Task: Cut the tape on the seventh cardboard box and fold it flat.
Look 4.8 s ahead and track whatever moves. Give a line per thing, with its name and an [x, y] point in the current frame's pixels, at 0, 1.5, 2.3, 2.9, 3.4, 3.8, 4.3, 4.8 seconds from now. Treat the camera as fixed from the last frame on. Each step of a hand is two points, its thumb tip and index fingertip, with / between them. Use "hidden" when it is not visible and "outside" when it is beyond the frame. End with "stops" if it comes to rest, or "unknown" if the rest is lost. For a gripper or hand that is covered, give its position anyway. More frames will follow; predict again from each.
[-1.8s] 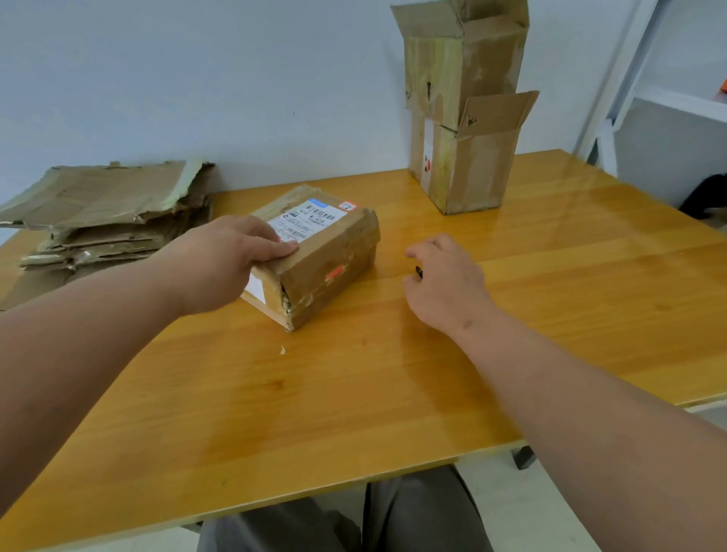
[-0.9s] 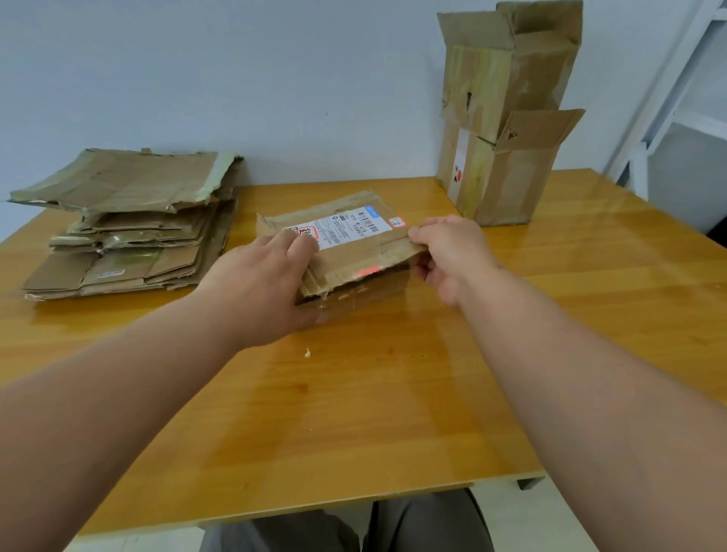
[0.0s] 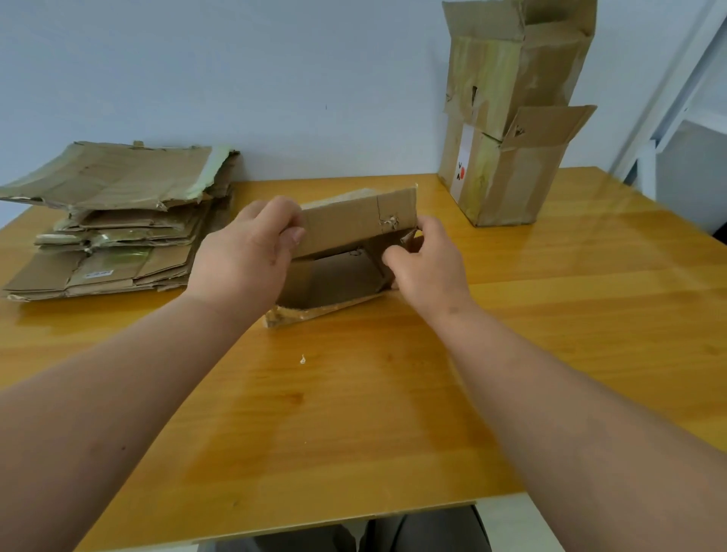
small brown cardboard box with shipping label: [338, 253] [342, 247] [342, 230] [357, 221] [377, 222] [376, 235] [340, 230] [336, 229]
black utility knife: hidden hidden [488, 319] [488, 319] [475, 310] [467, 304] [459, 299] [424, 285]
left hand: [297, 224]/[296, 216] [269, 251]/[326, 209] [279, 234]/[299, 222] [309, 267]/[309, 219] [321, 238]/[328, 226] [335, 262]/[392, 260] [351, 238]/[409, 195] [358, 238]/[353, 207]
right hand: [389, 246]/[397, 222] [427, 260]/[421, 228] [364, 277]/[333, 275] [368, 288]/[340, 290] [425, 255]/[398, 254] [461, 277]/[458, 238] [452, 295]/[454, 296] [397, 289]/[399, 287]

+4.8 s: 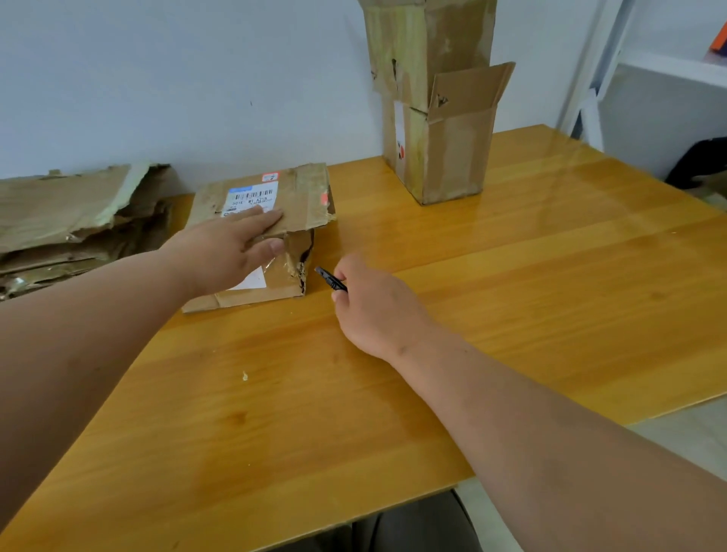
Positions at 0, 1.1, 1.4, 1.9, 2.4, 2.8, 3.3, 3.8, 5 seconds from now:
small brown cardboard box with shipping label: [264, 233] [258, 234] [257, 235] [266, 238] [270, 239] [273, 248] [282, 262] [280, 285] [286, 311]
black utility knife: [336, 283] [353, 291] [357, 293] [439, 283] stops
left hand: [284, 239]/[282, 206] [284, 239]/[281, 208] [273, 243]/[282, 211] [285, 255]/[287, 225] [274, 260]/[266, 218] [276, 257]/[279, 217] [308, 288]/[295, 251] [304, 301]/[299, 272] [283, 271]/[266, 232]
right hand: [334, 286]/[338, 283] [309, 309]/[304, 314] [343, 302]/[351, 304] [345, 271]/[333, 243] [299, 281]/[302, 269] [326, 303]/[309, 297] [362, 233]/[363, 214] [325, 286]/[328, 287] [288, 259]/[299, 225]

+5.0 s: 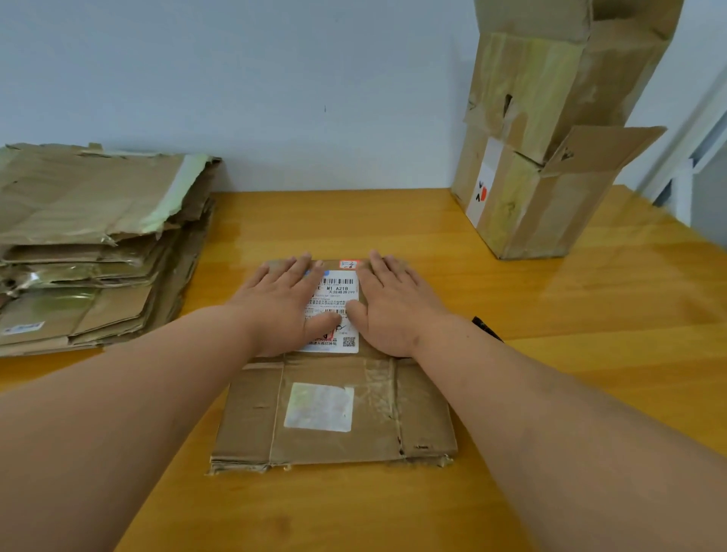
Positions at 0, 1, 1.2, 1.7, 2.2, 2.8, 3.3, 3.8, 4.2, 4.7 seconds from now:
small brown cardboard box with shipping label: [333, 359] [329, 356] [330, 357] [332, 358] [332, 357] [274, 261] [62, 138] [86, 194] [97, 206] [87, 199]
left hand: [339, 312]/[322, 259] [328, 348]/[310, 295] [329, 377]/[306, 315] [305, 357]/[287, 311] [286, 357]/[251, 287] [158, 265]/[147, 189] outside [30, 205]/[21, 203] [70, 239]/[55, 206] [51, 215]/[47, 186]
right hand: [347, 299]/[361, 259] [343, 353]/[363, 305] [344, 358]/[364, 307] [347, 381]/[372, 324] [347, 383]/[372, 330] [338, 345]/[376, 259] [124, 201]/[144, 128] [89, 210]/[142, 206] [99, 251]/[129, 214] [81, 228]/[110, 194]

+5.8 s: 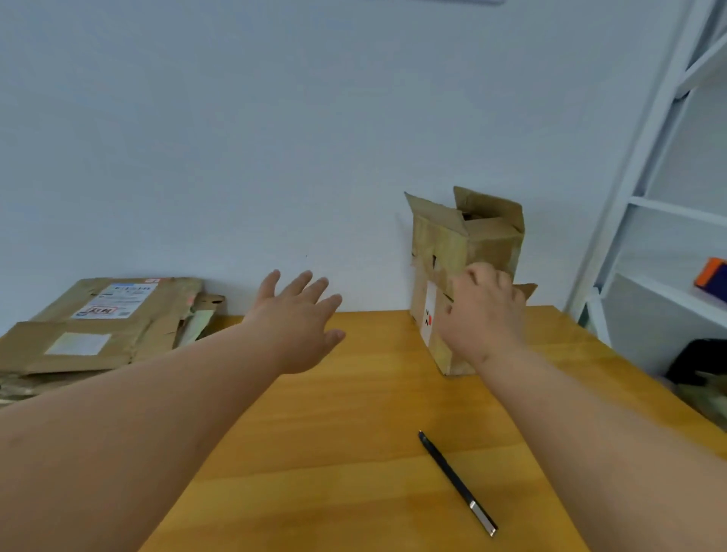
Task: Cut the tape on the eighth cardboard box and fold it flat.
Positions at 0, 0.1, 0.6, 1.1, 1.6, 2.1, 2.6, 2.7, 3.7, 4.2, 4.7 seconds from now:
black utility knife: [457, 481] [457, 481] [457, 481] [457, 481] [457, 481] [457, 481] hidden hidden [428, 453] [412, 448] [394, 448]
cardboard box with yellow tape and a hole: [463, 241] [463, 241] [448, 247] [359, 289] [316, 375] [309, 405] [301, 403] [298, 403] [294, 393] [289, 392] [286, 391]
left hand: [345, 324]/[341, 286] [358, 316]/[354, 279] [356, 305]/[357, 264] [306, 322]/[284, 231] [248, 390]/[217, 291] [213, 396]/[219, 388] [279, 464]/[255, 389] [276, 479]/[257, 394] [293, 442]/[303, 395] [319, 437]/[318, 378] [313, 441]/[315, 384]
right hand: [454, 306]/[451, 282] [469, 300]/[474, 266] [466, 239]/[465, 245] [424, 266]/[438, 286] [378, 360]/[389, 384] [375, 399]/[371, 369] [368, 416]/[365, 420] [364, 422]/[361, 423] [445, 463]/[437, 464] [421, 451]/[411, 454] [403, 451]/[399, 467]

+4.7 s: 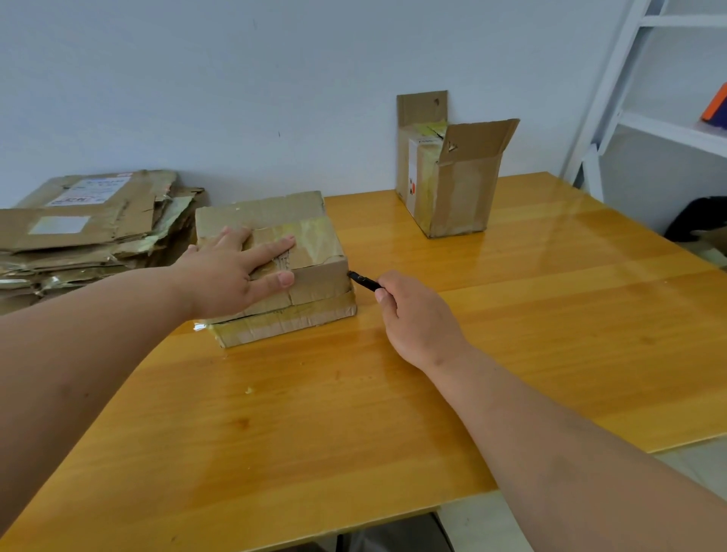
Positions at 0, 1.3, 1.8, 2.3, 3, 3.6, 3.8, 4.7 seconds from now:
black utility knife: [373, 285] [372, 281] [374, 284] [372, 283] [378, 312] [388, 284] [392, 289] [371, 312]
cardboard box with yellow tape and a hole: [277, 269] [276, 269] [276, 269] [276, 269] [276, 270] [287, 270] [287, 273] [298, 273]
left hand: [291, 275]/[292, 237] [289, 276]/[292, 237] [289, 276]/[291, 238] [290, 278]/[294, 238] [289, 277]/[292, 238] [295, 261]/[268, 236] [276, 259]/[282, 241] [331, 277]/[320, 230]
right hand: [380, 286]/[378, 300] [380, 283]/[379, 298] [382, 286]/[380, 300] [381, 286]/[377, 296] [398, 314]/[394, 322] [394, 287]/[394, 294] [394, 290]/[391, 297] [383, 315]/[376, 338]

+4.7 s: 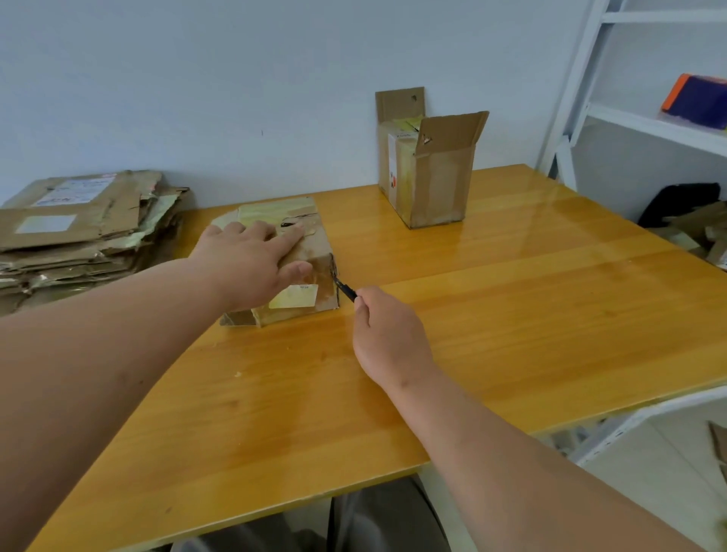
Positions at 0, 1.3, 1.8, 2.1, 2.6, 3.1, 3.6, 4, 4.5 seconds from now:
black utility knife: [351, 294] [349, 294] [349, 311] [352, 307] [287, 317] [281, 314] [282, 307] [317, 281] [293, 293]
cardboard box with yellow tape and a hole: [282, 262] [279, 263] [272, 263] [259, 269] [261, 270] [260, 269] stops
left hand: [312, 263]/[302, 221] [311, 260]/[301, 224] [301, 266]/[301, 226] [255, 272]/[272, 252] [274, 276]/[281, 239] [274, 274]/[281, 240] [272, 275]/[282, 241] [269, 277]/[282, 243] [259, 275]/[281, 244]
right hand: [364, 298]/[357, 320] [366, 315]/[355, 321] [370, 325]/[361, 337] [362, 305]/[357, 316] [305, 318]/[291, 310] [302, 312]/[287, 308] [294, 297]/[280, 294] [329, 276]/[326, 285] [311, 287]/[303, 291]

